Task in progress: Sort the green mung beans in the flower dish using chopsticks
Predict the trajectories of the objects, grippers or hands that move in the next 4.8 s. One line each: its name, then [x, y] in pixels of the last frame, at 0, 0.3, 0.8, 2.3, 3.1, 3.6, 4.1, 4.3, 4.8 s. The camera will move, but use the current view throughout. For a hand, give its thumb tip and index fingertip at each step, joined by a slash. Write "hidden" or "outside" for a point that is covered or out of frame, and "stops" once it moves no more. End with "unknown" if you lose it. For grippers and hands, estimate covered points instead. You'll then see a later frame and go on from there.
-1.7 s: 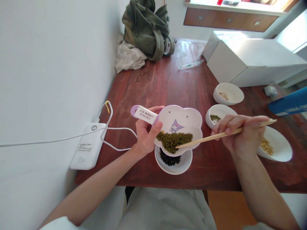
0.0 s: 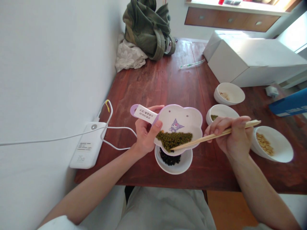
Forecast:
purple-rimmed flower-shaped dish with handle: [177, 128] [177, 128] [177, 129] [179, 129] [176, 123] stops
pair of wooden chopsticks: [215, 135] [217, 137] [223, 137] [222, 133] [213, 144] [210, 145] [212, 144] stops
left hand: [162, 123]/[162, 108] [160, 122]/[162, 108] [162, 122]/[163, 110] [161, 123]/[162, 112] [156, 117]/[159, 108] [156, 117]/[159, 106] [156, 116]/[159, 105] stops
right hand: [247, 116]/[217, 137] [255, 114]/[222, 137] [261, 122]/[225, 140] [272, 111]/[230, 134] [226, 140]/[213, 148] [219, 140]/[209, 150] [222, 136]/[212, 148] [223, 138]/[213, 148] [221, 138]/[210, 147]

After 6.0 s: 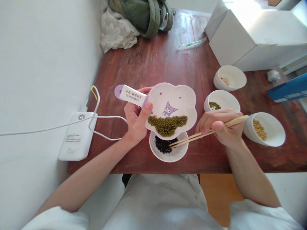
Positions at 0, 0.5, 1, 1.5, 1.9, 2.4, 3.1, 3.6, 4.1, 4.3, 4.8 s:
pair of wooden chopsticks: [208, 133] [209, 132] [210, 131] [212, 135] [213, 136] [214, 136] stops
left hand: [150, 105]/[153, 92] [152, 106]/[154, 94] [152, 105]/[156, 97] [154, 105]/[155, 96] [154, 106]/[155, 97] [154, 108]/[155, 95] [155, 108]/[156, 97] [154, 108]/[154, 100] [154, 108]/[156, 103] [154, 108]/[157, 103] [154, 107]/[156, 105]
right hand: [214, 127]/[205, 139] [217, 124]/[207, 136] [215, 127]/[208, 137] [218, 136]/[208, 141] [214, 136]/[208, 143] [214, 132]/[208, 142] [216, 136]/[209, 143] [214, 136]/[209, 144] [214, 134]/[209, 144] [212, 131]/[209, 143] [218, 135]/[211, 143]

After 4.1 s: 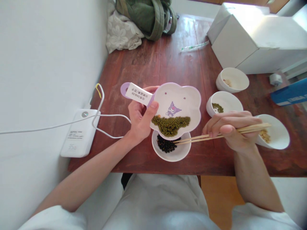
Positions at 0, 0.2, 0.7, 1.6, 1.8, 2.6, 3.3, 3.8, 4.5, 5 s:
pair of wooden chopsticks: [219, 135] [219, 135] [221, 135] [219, 136] [219, 137] [240, 126] [230, 139] [211, 143] [207, 141] [208, 139]
left hand: [159, 104]/[160, 100] [159, 104]/[161, 101] [158, 104]/[161, 103] [159, 105]/[160, 92] stops
right hand: [219, 131]/[214, 143] [218, 129]/[213, 142] [223, 132]/[215, 141] [218, 134]/[213, 143] [218, 132]/[214, 143] outside/[262, 126] [282, 132]/[234, 143] [217, 152]/[207, 151] [210, 143]/[202, 147] [207, 138]/[201, 145]

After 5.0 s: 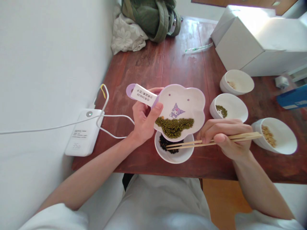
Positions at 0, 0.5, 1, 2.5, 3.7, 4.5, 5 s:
pair of wooden chopsticks: [213, 142] [214, 143] [217, 144] [218, 145] [218, 144] [218, 144] [222, 143]
right hand: [212, 140]/[205, 147] [210, 140]/[207, 149] [211, 142]/[209, 151] [211, 145]/[211, 152] [212, 144]/[210, 151] [209, 141]/[210, 151] [230, 143]/[219, 149]

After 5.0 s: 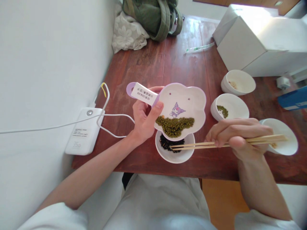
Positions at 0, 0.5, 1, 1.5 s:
purple-rimmed flower-shaped dish with handle: [178, 111] [175, 105] [168, 104] [166, 104]
pair of wooden chopsticks: [224, 143] [231, 164] [195, 136] [196, 135]
left hand: [164, 104]/[165, 93] [157, 98]/[157, 93] [153, 94]/[155, 91] [152, 95]/[155, 88]
right hand: [232, 144]/[220, 150] [187, 172]/[189, 175] [179, 145]/[177, 150] [179, 146]/[176, 149]

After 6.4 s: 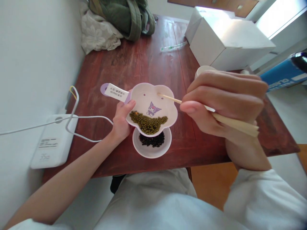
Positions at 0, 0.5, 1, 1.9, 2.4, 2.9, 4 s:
pair of wooden chopsticks: [199, 107] [193, 112] [192, 116] [190, 123] [197, 119] [191, 116] [190, 116]
right hand: [176, 109]/[186, 114] [170, 123]/[171, 115] unknown

